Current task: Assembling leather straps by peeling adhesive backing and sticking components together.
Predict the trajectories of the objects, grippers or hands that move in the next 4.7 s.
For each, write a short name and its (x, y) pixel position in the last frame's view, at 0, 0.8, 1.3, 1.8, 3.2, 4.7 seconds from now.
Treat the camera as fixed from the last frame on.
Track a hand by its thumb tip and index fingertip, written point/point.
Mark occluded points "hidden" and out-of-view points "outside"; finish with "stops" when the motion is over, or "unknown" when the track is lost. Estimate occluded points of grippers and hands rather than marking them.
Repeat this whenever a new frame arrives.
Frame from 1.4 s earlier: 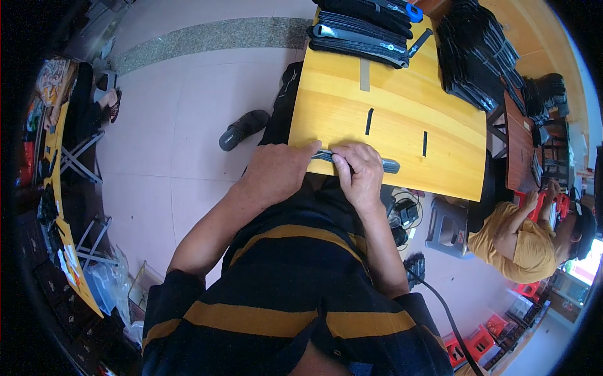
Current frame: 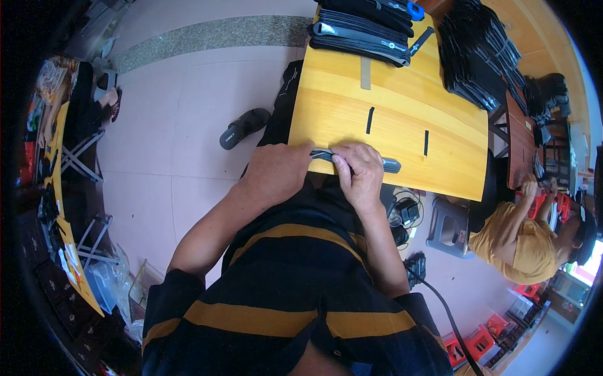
bundle of dark straps with white logo: (330, 155) (328, 156) (324, 158) (319, 158) (312, 154) (311, 154)
left hand: (307, 159)/(304, 152) (303, 161)/(299, 158) (300, 169)/(305, 153) (298, 169)/(302, 152) (293, 171)/(301, 149) (292, 170)/(300, 150)
right hand: (335, 157)/(336, 151) (335, 160)/(335, 154) (332, 164)/(332, 158) (329, 161)/(330, 158) (322, 161)/(325, 161) (318, 160)/(322, 161)

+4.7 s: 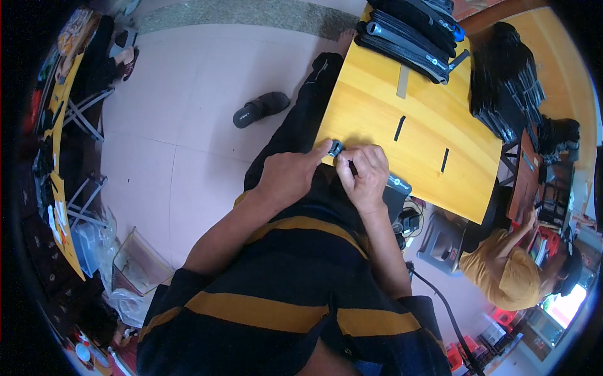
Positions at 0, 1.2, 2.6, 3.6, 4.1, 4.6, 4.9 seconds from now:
bundle of dark straps with white logo: (336, 149) (333, 147) (345, 157) (347, 165) (317, 131) (293, 119) (305, 129)
black strap with buckle: hidden hidden hidden hidden (438, 158) (492, 150) (476, 151)
thin metal pick tool: hidden (317, 156) (344, 145) (337, 148) (225, 111) (205, 104) (227, 101)
left hand: (314, 162)/(325, 143) (309, 157)/(301, 159) (337, 158)/(331, 169) (346, 155)/(332, 159) (244, 111)/(254, 135) (211, 100)/(227, 124) (232, 102)/(243, 127)
right hand: (342, 157)/(347, 159) (340, 150)/(345, 153) (354, 156)/(355, 159) (349, 152)/(352, 168) (494, 176)/(478, 179) (519, 174)/(505, 171) (501, 166)/(490, 170)

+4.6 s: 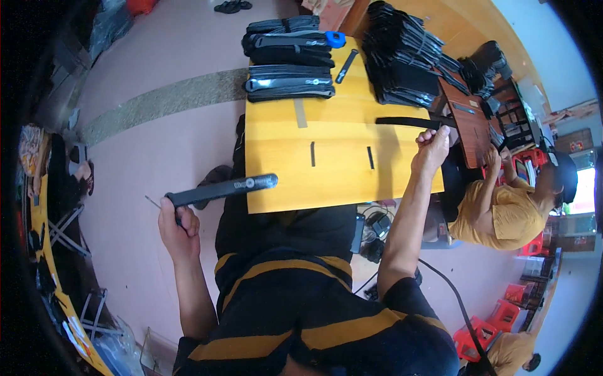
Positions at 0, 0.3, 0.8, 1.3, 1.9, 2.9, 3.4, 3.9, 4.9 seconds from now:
bundle of dark straps with white logo: (222, 189) (235, 192) (254, 201) (283, 200) (279, 197) (273, 192) stops
black strap with buckle: (411, 122) (404, 130) (402, 135) (409, 126) stops
thin metal pick tool: (154, 203) (169, 195) (189, 194) (214, 192) (245, 190) (252, 206) (253, 202) stops
left hand: (158, 198)/(176, 212) (173, 194)/(189, 210) (196, 191)/(208, 207) (232, 197)/(242, 210) (251, 193)/(260, 206) (248, 220)/(247, 205) (251, 211)/(249, 200) (252, 209)/(249, 200) (256, 206)/(247, 182)
right hand: (448, 126)/(434, 132) (435, 129)/(427, 138) (419, 134)/(435, 135) (409, 126)/(423, 123) (278, 207)/(274, 189) (271, 194)/(268, 186) stops

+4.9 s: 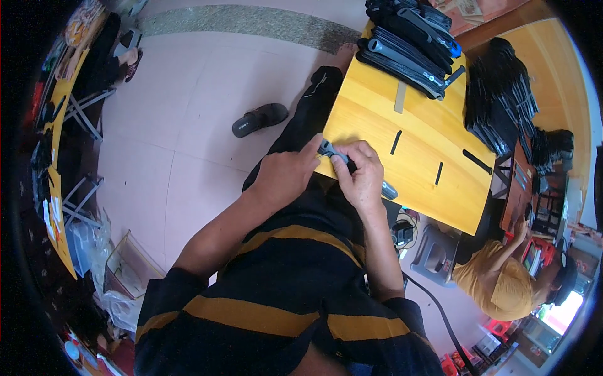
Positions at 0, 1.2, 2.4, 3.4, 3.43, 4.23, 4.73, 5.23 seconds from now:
bundle of dark straps with white logo: (344, 160) (342, 162) (344, 160) (338, 173) (339, 173) (324, 155) (312, 149) (311, 144)
black strap with buckle: hidden hidden hidden hidden hidden (478, 193) (472, 176) (463, 171)
thin metal pick tool: (319, 156) (318, 152) (317, 153) (335, 163) (337, 163) (275, 137) (244, 125) (244, 120)
left hand: (316, 164)/(319, 136) (309, 155)/(319, 146) (304, 157)/(309, 151) (338, 181)/(313, 185) (337, 180)/(310, 184) (258, 135)/(264, 149) (254, 129)/(258, 148) (252, 128)/(258, 144)
right hand: (337, 158)/(339, 153) (335, 160)/(338, 153) (329, 152)/(332, 153) (343, 175)/(348, 178) (342, 177)/(348, 181) (504, 201)/(498, 204) (494, 194)/(485, 192) (484, 192)/(484, 198)

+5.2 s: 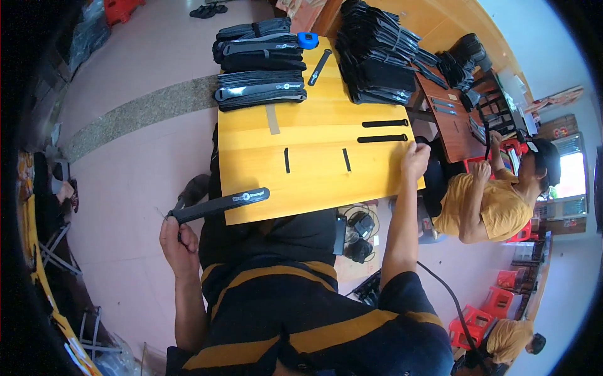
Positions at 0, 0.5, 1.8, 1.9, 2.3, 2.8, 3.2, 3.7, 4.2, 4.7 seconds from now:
bundle of dark straps with white logo: (220, 205) (240, 211) (245, 205) (244, 205) (245, 205) (247, 206) (247, 206) (247, 206) (254, 204) (261, 207)
thin metal pick tool: (161, 214) hidden (219, 218) (224, 219) (227, 220) (230, 219) (230, 219) (230, 216) (241, 213) (238, 214)
left hand: (170, 217)/(181, 227) (189, 216)/(197, 222) (215, 230)/(213, 221) (220, 231)/(218, 221) (225, 229)/(215, 205) (228, 227)/(217, 202) (229, 227)/(217, 202) (228, 227)/(219, 203) (239, 227)/(234, 203) (231, 221)/(233, 202)
right hand: (413, 143)/(418, 148) (382, 132)/(400, 130) (243, 208)/(240, 196) stops

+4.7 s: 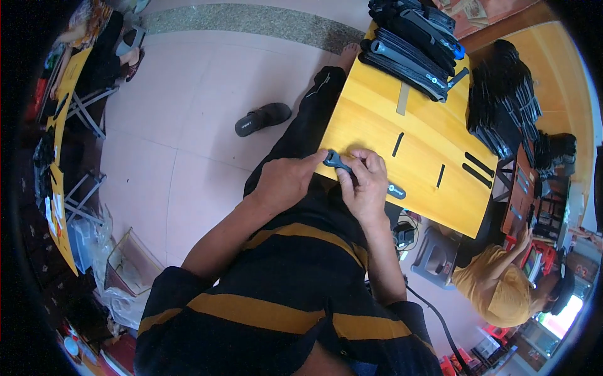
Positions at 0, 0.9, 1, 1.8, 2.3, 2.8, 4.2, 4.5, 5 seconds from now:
bundle of dark straps with white logo: (351, 171) (351, 168) (351, 167) (330, 175) (368, 168) (314, 131) (342, 168) (357, 170) (345, 164)
black strap with buckle: hidden hidden hidden hidden (430, 176) (484, 200) (471, 182) (478, 185) (478, 185)
thin metal pick tool: (321, 164) (315, 163) (312, 159) (327, 166) (286, 135) (249, 109) hidden (311, 136) (307, 148)
left hand: (312, 167)/(323, 150) (308, 169)/(308, 163) (311, 166)/(305, 163) (327, 177)/(310, 184) (338, 161)/(326, 173) (253, 119)/(254, 138) (297, 144)/(297, 158) (314, 145)/(314, 161) (301, 155)/(304, 147)
right hand: (342, 167)/(345, 160) (337, 160)/(339, 160) (337, 159)/(341, 161) (342, 182)/(348, 176) (433, 167)/(425, 170) (507, 216)/(499, 215) (474, 182)/(486, 187) (422, 165)/(427, 154) (339, 165)/(340, 152)

